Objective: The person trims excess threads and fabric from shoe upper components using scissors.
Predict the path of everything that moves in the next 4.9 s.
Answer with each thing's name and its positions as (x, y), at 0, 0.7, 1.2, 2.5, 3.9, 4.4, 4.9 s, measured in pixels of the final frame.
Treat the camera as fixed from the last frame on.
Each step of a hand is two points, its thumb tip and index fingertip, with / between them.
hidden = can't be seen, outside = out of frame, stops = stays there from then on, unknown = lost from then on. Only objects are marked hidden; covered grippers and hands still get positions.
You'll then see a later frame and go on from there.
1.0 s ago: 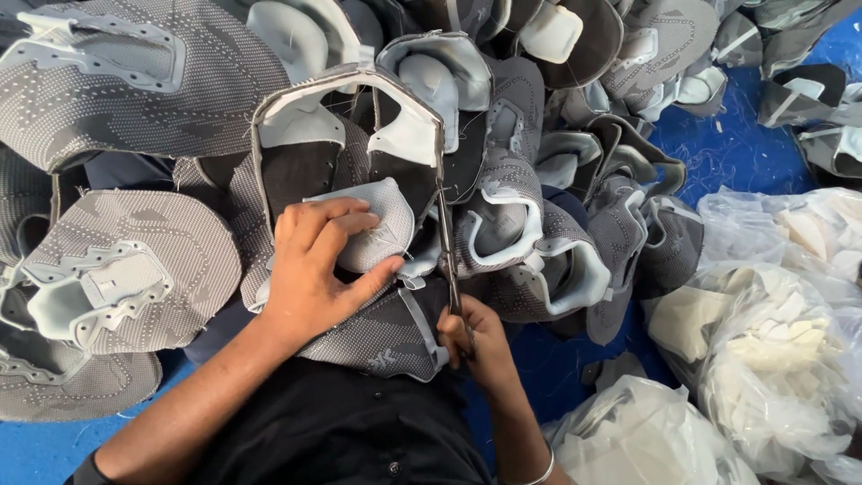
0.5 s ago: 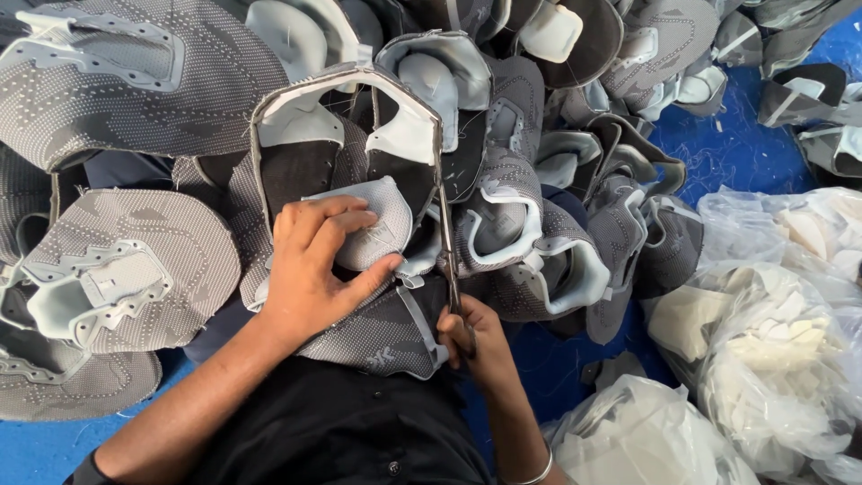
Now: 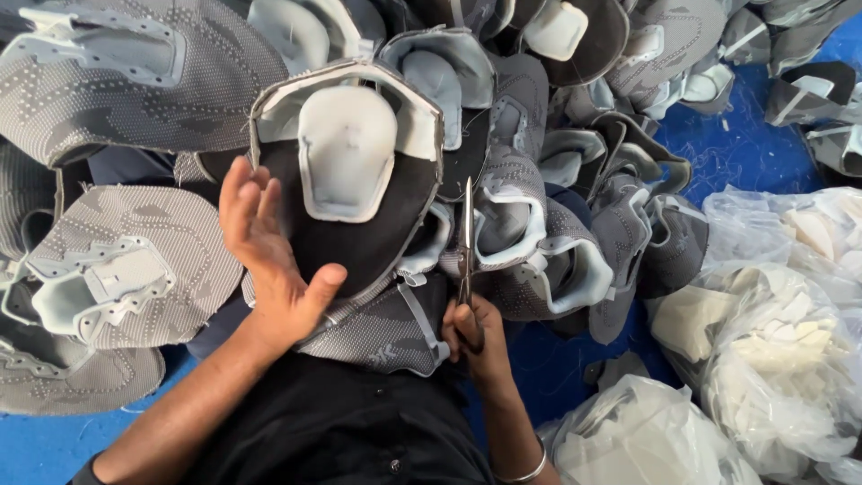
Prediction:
metal scissors: (466, 269) (465, 275) (465, 274) (470, 259) (473, 277) (454, 282) (455, 285)
gray knit shoe upper: (346, 178) (347, 164) (324, 145) (355, 123) (296, 95) hidden hidden
left hand: (354, 274)/(263, 189) (325, 283)/(344, 218) (208, 197)/(246, 179) (301, 169)/(351, 164) (266, 157)/(302, 137) unknown
right hand: (462, 308)/(448, 322) (453, 313)/(449, 321) (452, 312)/(448, 321) (431, 294)/(458, 290) (471, 332)/(461, 334) (450, 330)/(445, 331) (450, 341)/(446, 336)

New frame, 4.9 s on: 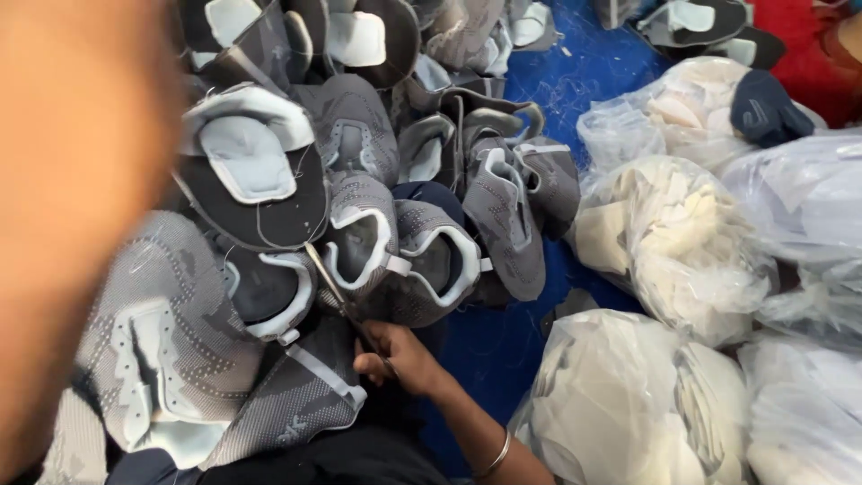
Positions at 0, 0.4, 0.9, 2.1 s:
metal scissors: (345, 307) (385, 314) (386, 319) (388, 308)
gray knit shoe upper: (250, 167) (250, 167) (257, 169) (153, 247)
right hand: (357, 362)/(364, 357) (371, 378)/(373, 357) (370, 378)/(373, 356) (368, 365)/(373, 350)

